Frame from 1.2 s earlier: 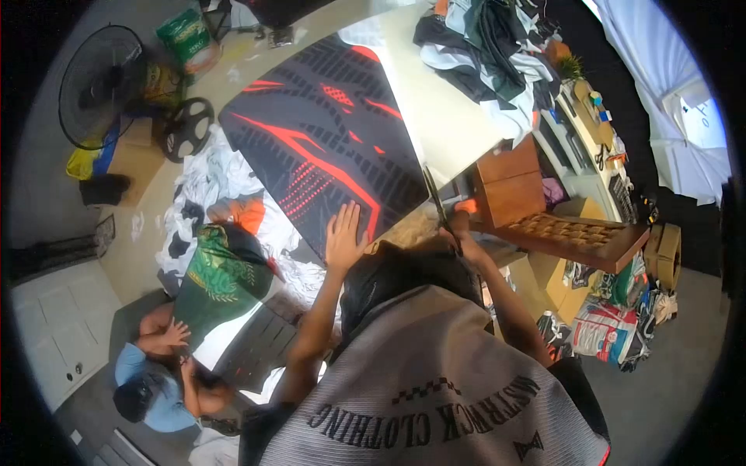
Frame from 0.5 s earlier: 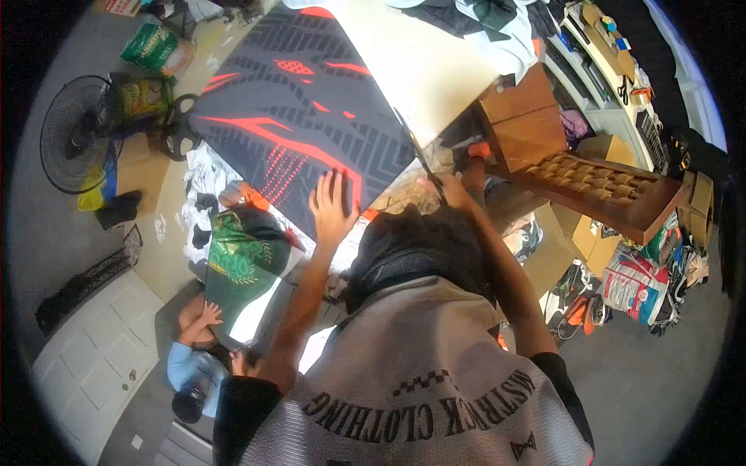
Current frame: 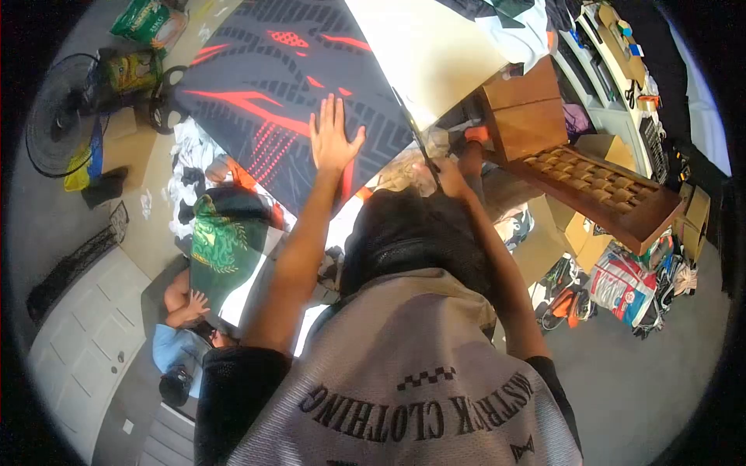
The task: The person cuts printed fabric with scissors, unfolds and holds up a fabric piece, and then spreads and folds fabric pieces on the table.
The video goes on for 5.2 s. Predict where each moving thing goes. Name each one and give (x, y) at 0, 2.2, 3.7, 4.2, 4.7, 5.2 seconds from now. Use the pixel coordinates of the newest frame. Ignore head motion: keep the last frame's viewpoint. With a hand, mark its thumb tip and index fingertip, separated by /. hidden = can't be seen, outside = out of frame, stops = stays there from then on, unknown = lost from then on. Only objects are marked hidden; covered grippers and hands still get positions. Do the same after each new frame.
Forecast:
large black scissors: (418, 137) (416, 143) (412, 141) (410, 133) (407, 124) (408, 124)
right hand: (416, 168)/(430, 181) (415, 168)/(425, 181) (410, 167)/(425, 181) (407, 159)/(418, 174) (400, 148)/(414, 163) (402, 147)/(416, 163)

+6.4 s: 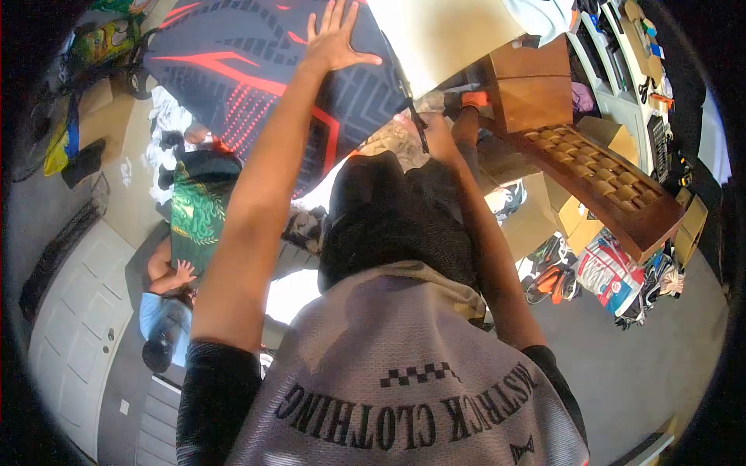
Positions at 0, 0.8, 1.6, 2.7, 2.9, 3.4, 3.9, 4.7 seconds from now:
black and red printed fabric: hidden (264, 42) (263, 41) (259, 39) (259, 39) (259, 39) (259, 38) (276, 72)
large black scissors: (408, 98) (403, 89) (401, 87) (394, 66) (394, 66) (396, 67) (394, 65) (417, 131)
right hand: (399, 121)/(417, 138) (392, 106)/(409, 127) (391, 106)/(408, 125) (386, 88)/(406, 108) (386, 87)/(405, 107) (387, 88)/(407, 108) (386, 91)/(408, 109) (414, 170)/(425, 179)

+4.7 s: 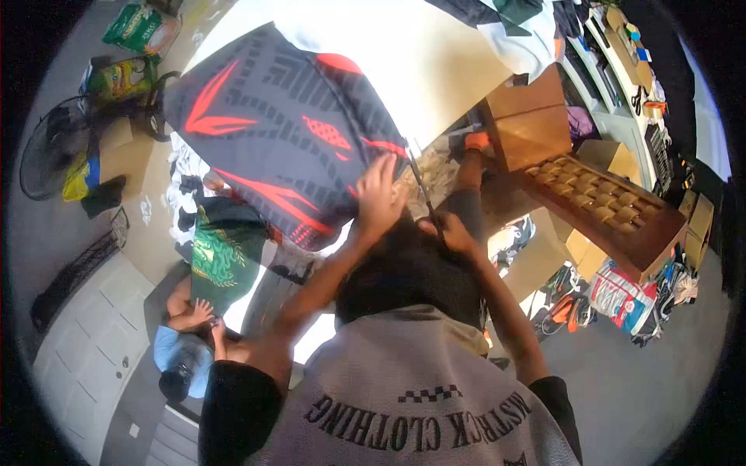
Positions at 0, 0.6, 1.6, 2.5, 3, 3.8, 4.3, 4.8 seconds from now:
black and red printed fabric: (291, 140) (277, 145) (312, 161) (308, 168) stops
large black scissors: (422, 189) (412, 176) (415, 167) (416, 173) (413, 173) (414, 174) (412, 174) (403, 164)
left hand: (407, 183)/(392, 151) (383, 50)/(369, 26) (373, 133)/(379, 105) (368, 141)/(370, 119) (366, 143)/(368, 118) (365, 145)/(368, 117) (364, 145)/(367, 120) (355, 129)/(357, 112)
right hand: (421, 226)/(432, 232) (412, 210)/(424, 212) (415, 206)/(429, 203) (415, 215)/(432, 211) (412, 214)/(429, 212) (412, 216)/(431, 215) (412, 214)/(430, 214) (403, 204)/(419, 202)

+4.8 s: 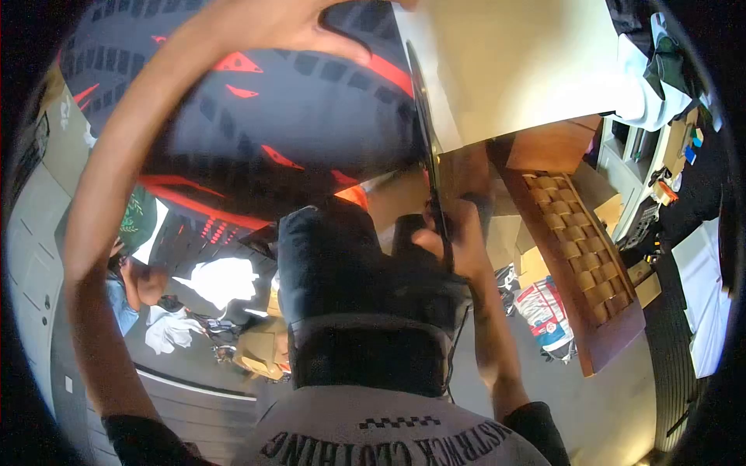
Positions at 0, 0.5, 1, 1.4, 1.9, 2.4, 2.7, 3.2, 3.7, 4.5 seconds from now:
black and red printed fabric: (233, 116) (232, 112) (231, 111) (227, 111) (215, 106) (218, 94) (216, 91) (206, 92) (148, 37) (194, 62)
large black scissors: (430, 157) (425, 155) (424, 155) (423, 155) (424, 134) (420, 133) (418, 133) (425, 140) (424, 129) (426, 126)
left hand: (378, 66)/(392, 24) (379, 63)/(401, 25) (368, 64)/(398, 19) (366, 60)/(394, 17) (365, 38)/(394, 2) (363, 39)/outside (363, 37)/outside (357, 29)/outside (361, 23)/outside (364, 18)/outside
right hand: (408, 240)/(430, 232) (402, 231)/(425, 225) (399, 228)/(425, 225) (398, 228)/(425, 226) (399, 218)/(424, 212) (394, 214)/(424, 211) (395, 210)/(425, 212) (405, 215)/(427, 216) (404, 205)/(429, 210) (401, 198)/(434, 205)

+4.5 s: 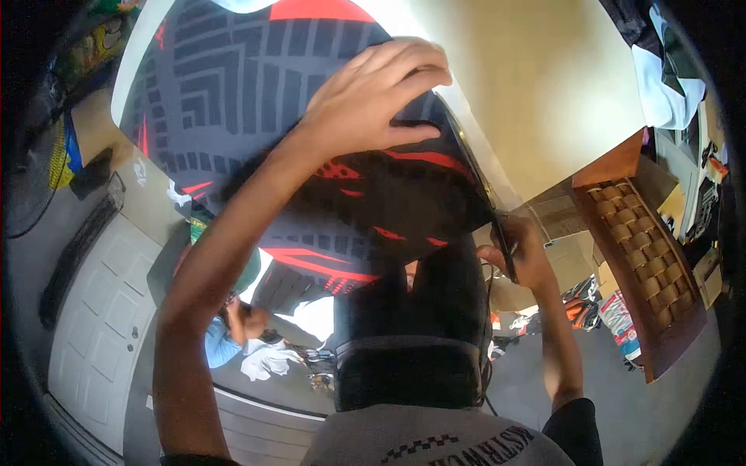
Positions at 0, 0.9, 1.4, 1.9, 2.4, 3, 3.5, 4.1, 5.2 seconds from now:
black and red printed fabric: (309, 181) (308, 171) (307, 166) (306, 166) (313, 167) (311, 167) stops
large black scissors: (486, 192) (487, 187) (483, 175) (483, 169) (481, 169) (480, 169) (483, 168) (476, 156) (474, 157)
right hand: (474, 254)/(499, 253) (477, 254)/(503, 252) (472, 254)/(504, 248) (471, 245)/(509, 240) (474, 241)/(507, 238) (472, 244)/(508, 239) (479, 247)/(511, 239) (468, 242)/(504, 232) (465, 234)/(494, 232)

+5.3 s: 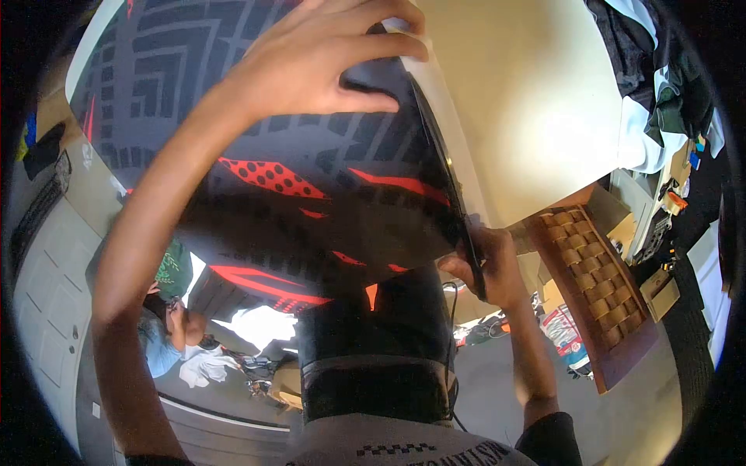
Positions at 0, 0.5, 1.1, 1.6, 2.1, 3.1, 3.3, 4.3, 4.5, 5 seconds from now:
black and red printed fabric: (274, 179) (268, 174) (261, 156) (263, 154) (265, 152) (267, 145) (263, 142) (253, 140) stops
large black scissors: (453, 186) (454, 182) (449, 166) (448, 169) (447, 170) (450, 170) (449, 161) (443, 150) (444, 147) (449, 148)
left hand: (406, 85)/(430, 46) (364, 48)/(386, 26) (372, 73)/(404, 17) unknown
right hand: (439, 267)/(466, 264) (440, 258)/(473, 249) (435, 256)/(461, 242) (431, 259)/(473, 249) (433, 255)/(475, 252) (441, 254)/(479, 249) (439, 255)/(474, 244) (429, 241)/(472, 236) (433, 239)/(476, 235) (440, 239)/(480, 234)

